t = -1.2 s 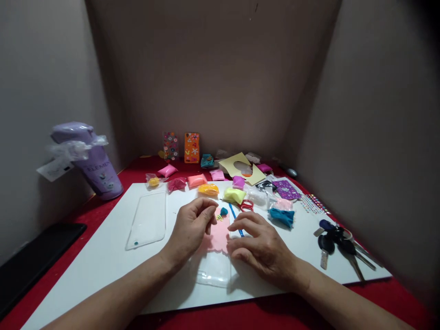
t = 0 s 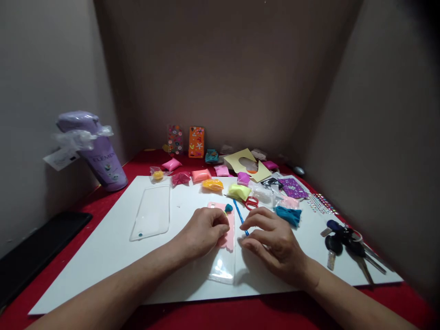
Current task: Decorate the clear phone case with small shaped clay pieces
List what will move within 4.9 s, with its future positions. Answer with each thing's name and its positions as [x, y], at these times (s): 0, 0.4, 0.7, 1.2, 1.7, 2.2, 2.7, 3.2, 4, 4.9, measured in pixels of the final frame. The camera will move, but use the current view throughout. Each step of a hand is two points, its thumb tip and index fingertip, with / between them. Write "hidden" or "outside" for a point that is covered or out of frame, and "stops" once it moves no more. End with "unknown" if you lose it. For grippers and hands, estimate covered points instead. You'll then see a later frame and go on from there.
right hand: [246, 240]/[246, 249] [245, 233]/[243, 244] [245, 239]/[239, 249] [249, 237]/[241, 250] [245, 240]/[241, 255] [245, 242]/[243, 255] [243, 267]/[241, 260] [247, 301]/[254, 270] [248, 300]/[239, 254] [254, 263]/[250, 238]

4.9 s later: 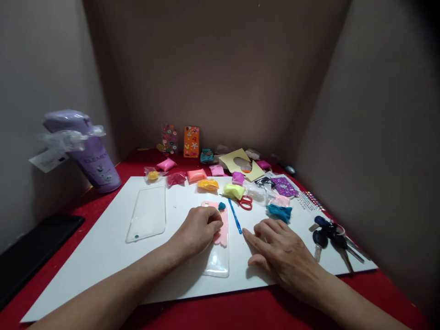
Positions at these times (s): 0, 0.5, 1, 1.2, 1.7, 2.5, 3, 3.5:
right hand: [248, 259]/[244, 236] [249, 255]/[247, 235] [256, 253]/[253, 231] [255, 262]/[248, 242] [255, 248]/[251, 235] [256, 234]/[253, 226] [255, 225]/[255, 217] [252, 219]/[256, 214]

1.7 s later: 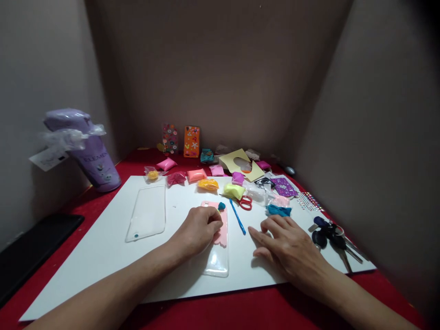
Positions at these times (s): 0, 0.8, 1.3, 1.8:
right hand: [255, 248]/[251, 235] [256, 234]/[253, 226] [255, 225]/[255, 217] [252, 219]/[256, 215]

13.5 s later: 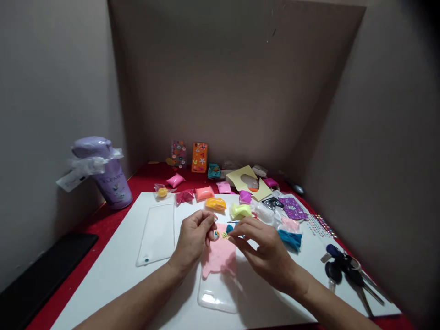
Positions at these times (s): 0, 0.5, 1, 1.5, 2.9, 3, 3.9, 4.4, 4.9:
tiny clay piece: hidden [220, 228] [226, 231] [229, 233] [227, 230] stops
left hand: [218, 215]/[217, 222] [222, 219]/[218, 233] [227, 225]/[222, 240] [228, 229]/[230, 235] [229, 224]/[225, 236] [230, 227]/[226, 238] [229, 228]/[224, 238] [231, 230]/[224, 237] [216, 213]/[215, 220]
right hand: [234, 237]/[231, 242] [225, 233]/[222, 231] [231, 240]/[227, 243] [234, 236]/[232, 243] [233, 234]/[228, 234] [232, 234]/[227, 235] [233, 236]/[227, 234] stops

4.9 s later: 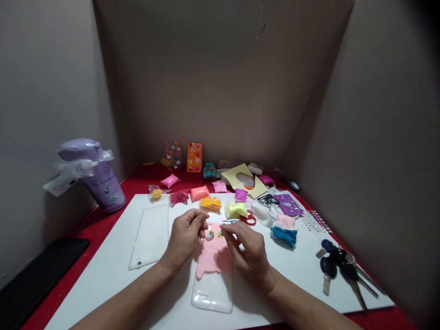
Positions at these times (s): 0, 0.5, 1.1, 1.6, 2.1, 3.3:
left hand: [208, 213]/[208, 219] [201, 205]/[196, 212] [202, 206]/[199, 216] [198, 203]/[199, 214] [203, 207]/[198, 215] [202, 207]/[203, 212]
right hand: [228, 236]/[220, 231] [231, 228]/[226, 227] stops

